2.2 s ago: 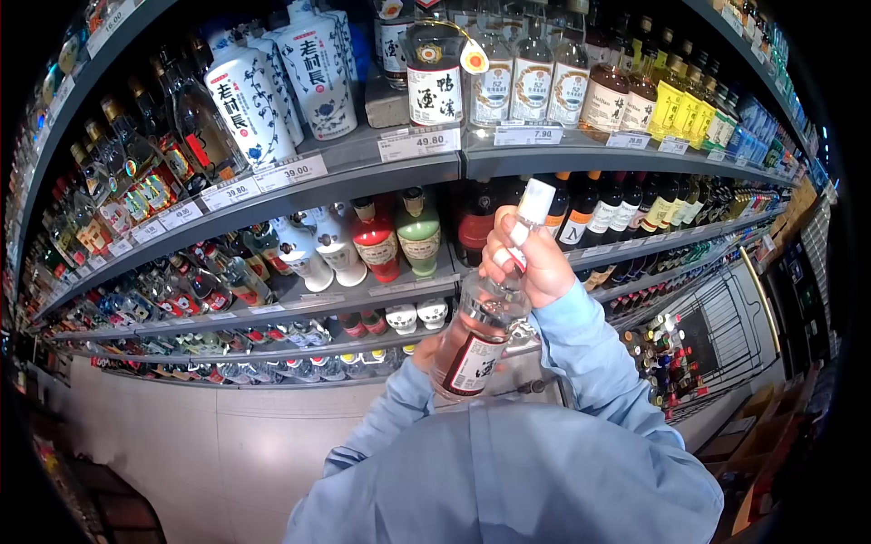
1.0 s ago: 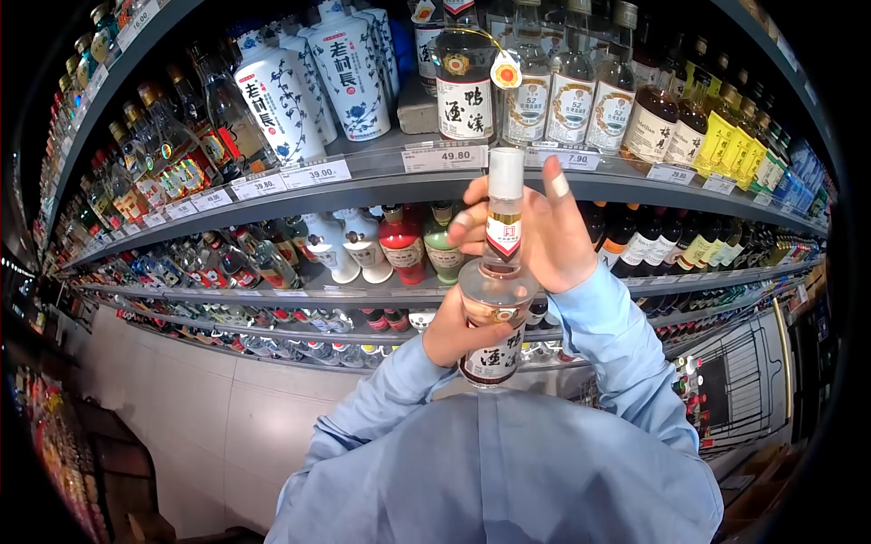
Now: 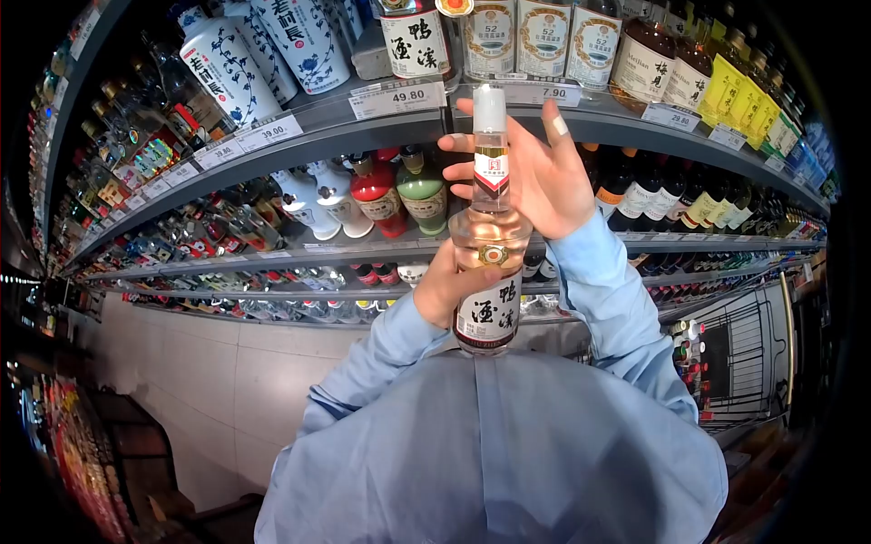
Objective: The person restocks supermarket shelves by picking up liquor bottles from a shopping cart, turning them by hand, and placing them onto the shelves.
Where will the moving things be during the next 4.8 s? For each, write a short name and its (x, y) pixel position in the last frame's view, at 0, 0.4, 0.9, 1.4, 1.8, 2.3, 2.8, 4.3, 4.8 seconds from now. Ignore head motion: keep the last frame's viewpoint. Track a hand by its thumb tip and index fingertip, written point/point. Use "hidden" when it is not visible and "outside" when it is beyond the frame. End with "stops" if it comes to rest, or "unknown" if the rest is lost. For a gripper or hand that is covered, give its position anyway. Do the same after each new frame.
clear liquor bottle with white cap and white calligraphy label: (489, 252) (459, 256) (409, 246) (394, 239) (401, 242) (409, 251) (409, 265) (420, 261) (465, 254)
left hand: (499, 270)/(506, 227) (460, 273)/(482, 240) (407, 268)/(438, 230) (388, 257)/(422, 217) (394, 265)/(424, 221) (424, 288)/(441, 236) (420, 293)/(436, 246) (418, 293)/(443, 236) (448, 299)/(499, 236)
right hand: (558, 101)/(464, 108) (502, 131)/(467, 124) (502, 173)/(485, 202) (433, 227)/(425, 188) (433, 234)/(426, 195) (390, 197)/(387, 155) (423, 169)/(396, 163) (473, 158)/(420, 187) (519, 181)/(462, 190)

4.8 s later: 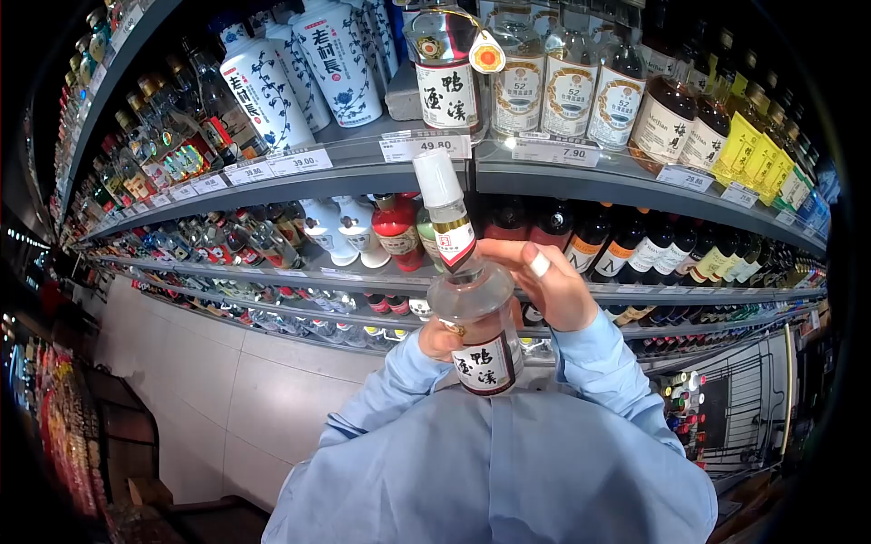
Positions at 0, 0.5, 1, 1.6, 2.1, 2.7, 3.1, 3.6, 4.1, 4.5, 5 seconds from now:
clear liquor bottle with white cap and white calligraphy label: (474, 306) (494, 295) (352, 137) (340, 51) (378, 61) (380, 61) (388, 63) (388, 63) (389, 65) (387, 65) (370, 81)
left hand: (454, 346)/(508, 290) (500, 347)/(509, 268) (363, 218)/(363, 100) (341, 99)/(337, 33) (369, 96)/(375, 51) (369, 77)/(375, 59) (374, 92)/(370, 56) (375, 94)/(372, 67) (378, 94)/(373, 67) (377, 94)/(371, 65) (324, 172)/(304, 124)
right hand: (530, 244)/(478, 245) (530, 236)/(501, 159) (170, 24)/outside (207, 22)/outside outside outside (441, 37)/outside (444, 97)/(453, 25) (456, 120)/(460, 72) (454, 127)/(455, 77) (498, 288)/(505, 285)

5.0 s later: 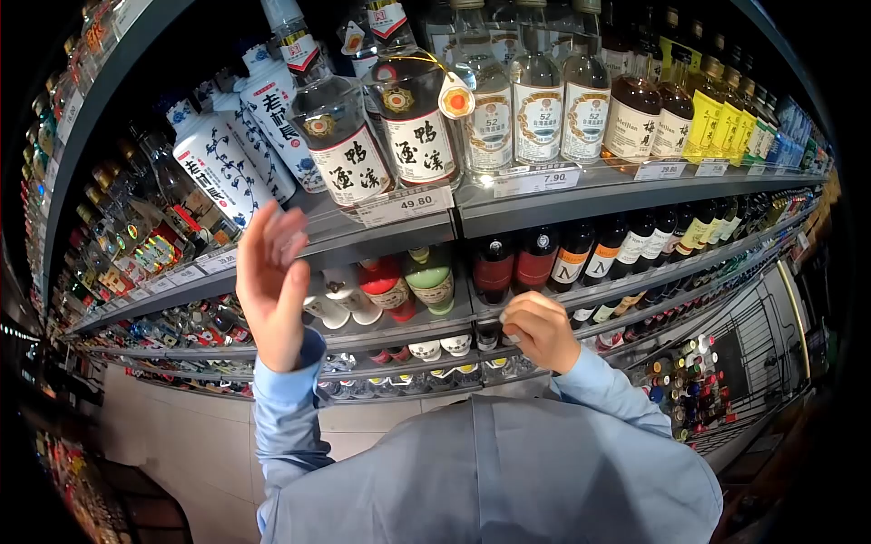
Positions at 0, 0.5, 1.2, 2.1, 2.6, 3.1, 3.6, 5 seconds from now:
clear liquor bottle with red cap and red label: hidden (633, 397) (633, 397) (633, 397) (569, 432) (557, 442) (555, 476) (363, 470)
left hand: (312, 261)/(277, 209) (512, 352)/(519, 345) (493, 421)/(499, 415) (485, 472)/(489, 467) (514, 497)/(516, 490) (493, 509)/(493, 502) (489, 513)/(491, 506) (279, 457)/(331, 466)
right hand: (505, 328)/(512, 324) (583, 362)/(594, 366) (604, 444)/(628, 435) (562, 476)/(582, 455) (562, 437)/(572, 422) (542, 441)/(554, 436) (541, 478)/(549, 470) (367, 439)/(365, 451)

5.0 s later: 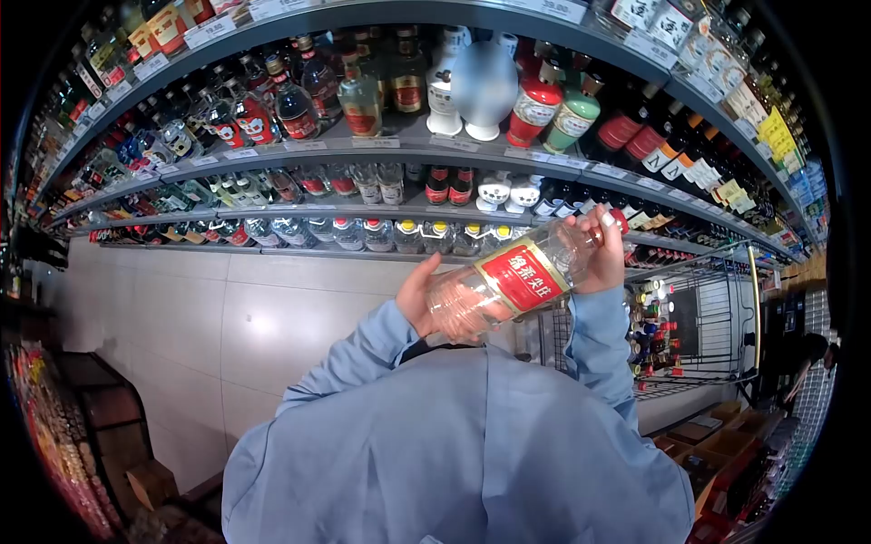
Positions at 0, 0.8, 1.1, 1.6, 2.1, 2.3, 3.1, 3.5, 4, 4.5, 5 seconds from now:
clear liquor bottle with red cap and red label: (517, 277) (485, 221) (507, 187) (456, 168) (322, 157) (304, 169) (325, 167) (345, 176) (354, 182) (358, 186) (372, 212)
left hand: (431, 249)/(487, 269) (412, 196)/(460, 210) (422, 171)/(466, 170) (365, 153)/(410, 148) (214, 163)/(257, 155) (207, 170)/(250, 160) (206, 165)/(241, 160) (239, 181)/(257, 159) (259, 181)/(268, 157) (262, 164)/(282, 161) (285, 190)/(304, 179)
right hand: (604, 209)/(596, 223) (559, 135)/(551, 153) (587, 110)/(578, 127) (525, 72)/(521, 95) (316, 59)/(310, 79) (279, 82)/(277, 100) (328, 87)/(322, 103) (377, 95)/(367, 111) (406, 107)/(399, 118) (429, 125)/(418, 132) (455, 159)/(442, 168)

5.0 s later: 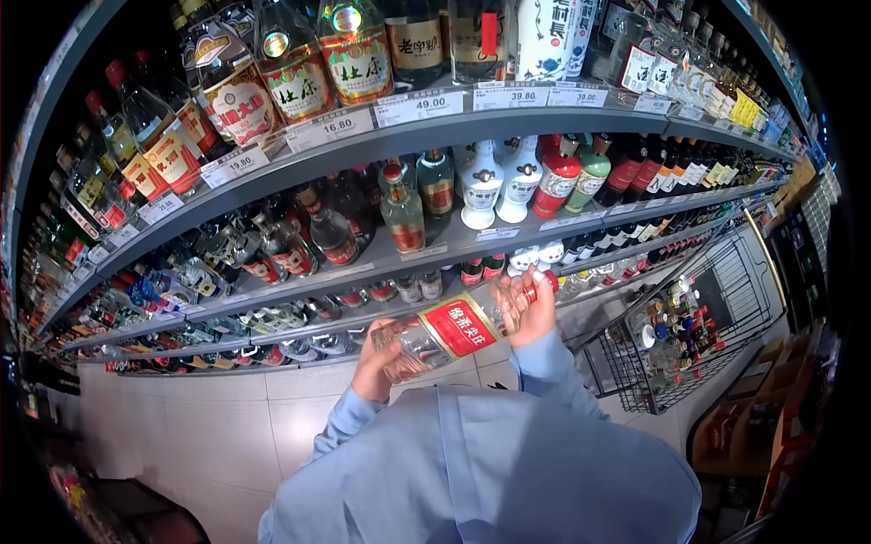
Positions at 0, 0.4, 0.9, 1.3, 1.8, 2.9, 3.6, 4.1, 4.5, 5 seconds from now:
clear liquor bottle with red cap and red label: (457, 328) (451, 354) (408, 377) (320, 408) (277, 426) (285, 427) (187, 439) (133, 437) (111, 416) (103, 380)
left hand: (397, 343)/(401, 322) (395, 373)/(394, 347) (355, 391)/(356, 376) (278, 423)/(280, 409) (233, 429)/(247, 423) (240, 438)/(254, 432) (166, 446)/(175, 443) (125, 451)/(131, 448) (105, 437)/(110, 432) (100, 404)/(105, 399)
right hand: (538, 269)/(530, 280) (522, 286)/(514, 299) (476, 313)/(472, 325) (374, 344)/(370, 359) (330, 372)/(323, 388) (316, 367)/(317, 379) (191, 394)/(193, 402) (125, 392)/(128, 400) (105, 371)/(108, 379) (98, 341)/(100, 347)

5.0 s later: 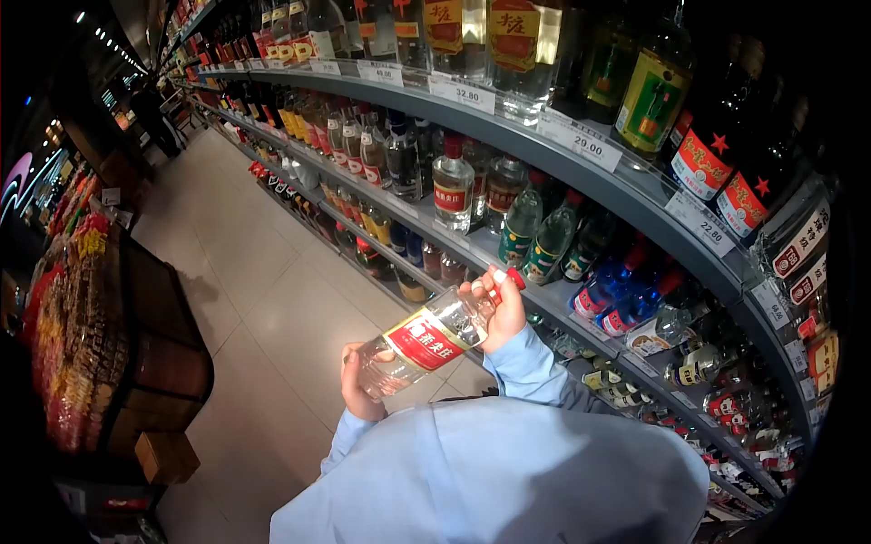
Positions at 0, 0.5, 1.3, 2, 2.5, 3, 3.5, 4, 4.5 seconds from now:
clear liquor bottle with red cap and red label: (427, 340) (430, 302) (351, 304) (466, 209) (481, 207) (481, 204) (470, 190) (464, 183) (483, 203)
left hand: (350, 354)/(369, 351) (358, 280)/(374, 280) (314, 269)/(325, 275) (451, 233)/(465, 239) (470, 230)/(477, 231) (468, 234)/(476, 235) (470, 237)/(478, 237) (424, 188)/(428, 170) (444, 203)/(444, 176)
right hand: (495, 270)/(491, 286) (523, 270)/(510, 283) (424, 299)/(411, 308) (439, 179)/(445, 185) (456, 180)/(467, 184) (465, 176)/(468, 182) (475, 162)/(483, 153) (478, 191)/(509, 175) (463, 233)/(500, 214)

